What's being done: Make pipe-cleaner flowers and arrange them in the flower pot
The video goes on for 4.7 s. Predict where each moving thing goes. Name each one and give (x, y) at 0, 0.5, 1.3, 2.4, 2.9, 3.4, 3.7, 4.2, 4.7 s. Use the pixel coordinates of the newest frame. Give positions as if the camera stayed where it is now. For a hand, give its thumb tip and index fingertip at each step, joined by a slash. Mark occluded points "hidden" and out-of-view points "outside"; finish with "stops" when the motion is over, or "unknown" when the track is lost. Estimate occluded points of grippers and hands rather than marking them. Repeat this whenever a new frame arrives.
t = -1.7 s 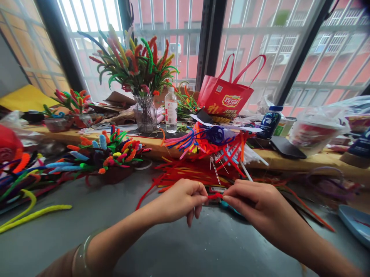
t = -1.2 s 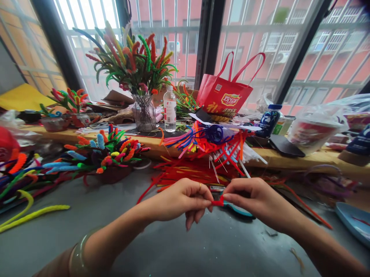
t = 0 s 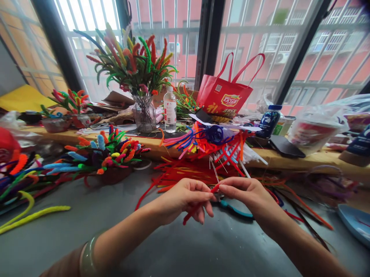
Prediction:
red pipe cleaner on a thin wire stem: (206, 197) (211, 190) (202, 203) (212, 190) (200, 209) (202, 214) (216, 201) (209, 205) (211, 209)
left hand: (214, 194)/(214, 200) (212, 193)/(214, 201) (215, 194)/(207, 204) (212, 190)/(211, 201) (213, 194)/(214, 203) (216, 202)/(213, 209) (216, 206)/(217, 215) (207, 213)/(207, 220) (209, 216)/(208, 225)
right hand: (218, 186)/(216, 191) (221, 181)/(221, 187) (211, 193)/(215, 201) (214, 187)/(213, 195) (210, 190)/(211, 196) (211, 193)/(215, 200) (226, 183)/(227, 191) (219, 190)/(218, 194) (221, 193)/(221, 198)

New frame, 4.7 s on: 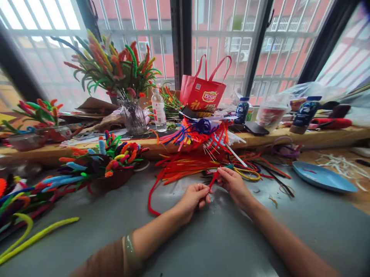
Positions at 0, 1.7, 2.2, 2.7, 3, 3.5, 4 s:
red pipe cleaner on a thin wire stem: (212, 182) (212, 184) (213, 188) (210, 180) (207, 184) (205, 185) (204, 186)
left hand: (212, 188)/(213, 194) (210, 189)/(211, 196) (207, 191)/(206, 202) (204, 184)/(204, 194) (207, 186)/(207, 192) stops
right hand: (218, 168)/(218, 173) (214, 170)/(217, 177) (215, 175)/(218, 186) (211, 171)/(216, 183) (210, 169)/(214, 182) stops

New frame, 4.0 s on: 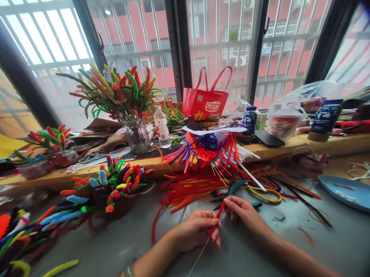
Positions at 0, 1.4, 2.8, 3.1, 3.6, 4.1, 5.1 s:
red pipe cleaner on a thin wire stem: (217, 218) (220, 215) (218, 213) (218, 214) (218, 212) (216, 210) (220, 217)
left hand: (219, 220)/(221, 226) (220, 219)/(222, 224) (219, 216)/(220, 221) (219, 218)/(220, 223) (219, 216)/(219, 223) (214, 211)/(217, 210) (219, 218)/(220, 229)
right hand: (223, 198)/(227, 210) (223, 211)/(221, 217) (225, 199)/(222, 207) (224, 199)/(222, 209) (224, 199)/(221, 209) (218, 213)/(214, 218) (224, 216)/(225, 224)

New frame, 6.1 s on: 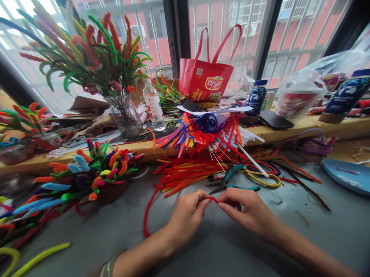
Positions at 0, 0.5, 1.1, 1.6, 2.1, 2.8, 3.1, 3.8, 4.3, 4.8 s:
red pipe cleaner on a thin wire stem: (212, 199) (211, 199) (213, 201) (212, 201) (212, 198) (216, 208) (212, 201) (215, 205) (217, 203) (201, 217)
left hand: (210, 200)/(212, 207) (208, 198)/(211, 207) (209, 199)/(210, 209) (208, 199)/(210, 207) (209, 198)/(211, 207) (212, 210)/(213, 224) (209, 201)/(209, 211) (211, 209)/(211, 221) (215, 202)/(213, 210) (212, 208)/(216, 213)
right hand: (220, 203)/(218, 209) (216, 204)/(210, 206) (217, 207)/(213, 213) (215, 207)/(210, 214) (215, 203)/(210, 205) (225, 206)/(223, 213) (222, 209)/(216, 209) (223, 203)/(219, 203) (223, 207)/(220, 213) (218, 202)/(214, 202)

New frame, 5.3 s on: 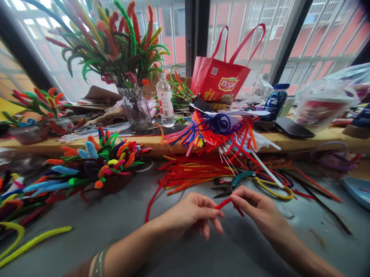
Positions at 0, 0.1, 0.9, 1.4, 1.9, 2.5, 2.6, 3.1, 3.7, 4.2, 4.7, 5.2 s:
red pipe cleaner on a thin wire stem: (223, 204) (224, 202) (225, 204) (224, 207) (223, 209) (221, 203) (221, 205) (225, 213) (229, 222) (220, 203) (224, 216) (226, 222)
left hand: (223, 212)/(224, 219) (222, 207)/(223, 216) (221, 207)/(224, 218) (222, 209)/(224, 221) (222, 211)/(224, 224) (224, 207)/(222, 206) (224, 208)/(223, 209) (222, 216)/(225, 221) (230, 225)/(231, 238) (218, 201)/(218, 213) (224, 221)/(223, 232) (223, 218)/(222, 235)
right hand: (230, 195)/(234, 208) (231, 195)/(233, 205) (231, 199)/(231, 207) (228, 203)/(228, 211) (224, 207)/(224, 217) (224, 207)/(223, 213) (223, 210)/(224, 217) (233, 210)/(231, 217) (226, 217)/(228, 227) (228, 213)/(230, 223) (228, 212)/(230, 220) (222, 220)/(228, 228)

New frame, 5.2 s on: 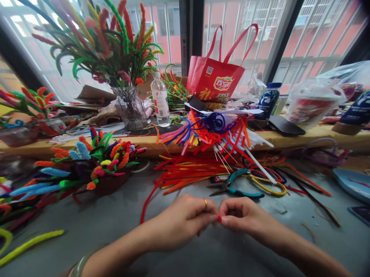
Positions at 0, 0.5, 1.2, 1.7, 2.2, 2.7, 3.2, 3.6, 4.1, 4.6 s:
red pipe cleaner on a thin wire stem: (220, 219) (214, 201) (215, 212) (221, 219) (215, 208) (220, 221) (216, 207) (222, 224) (218, 215) (220, 211)
left hand: (217, 216)/(216, 232) (210, 201)/(209, 213) (211, 213)/(206, 227) (220, 219)/(218, 232) (213, 207)/(214, 216) (217, 220)/(216, 235) (211, 206)/(210, 219) (217, 220)/(215, 236) (218, 212)/(215, 222) (221, 208)/(215, 215)
right hand: (216, 218)/(222, 226) (220, 207)/(224, 218) (224, 211)/(223, 218) (216, 222)/(222, 227) (218, 214)/(216, 222) (216, 212)/(222, 224) (223, 213)/(223, 225) (218, 216)/(225, 226) (229, 223)/(222, 224) (223, 209)/(221, 213)

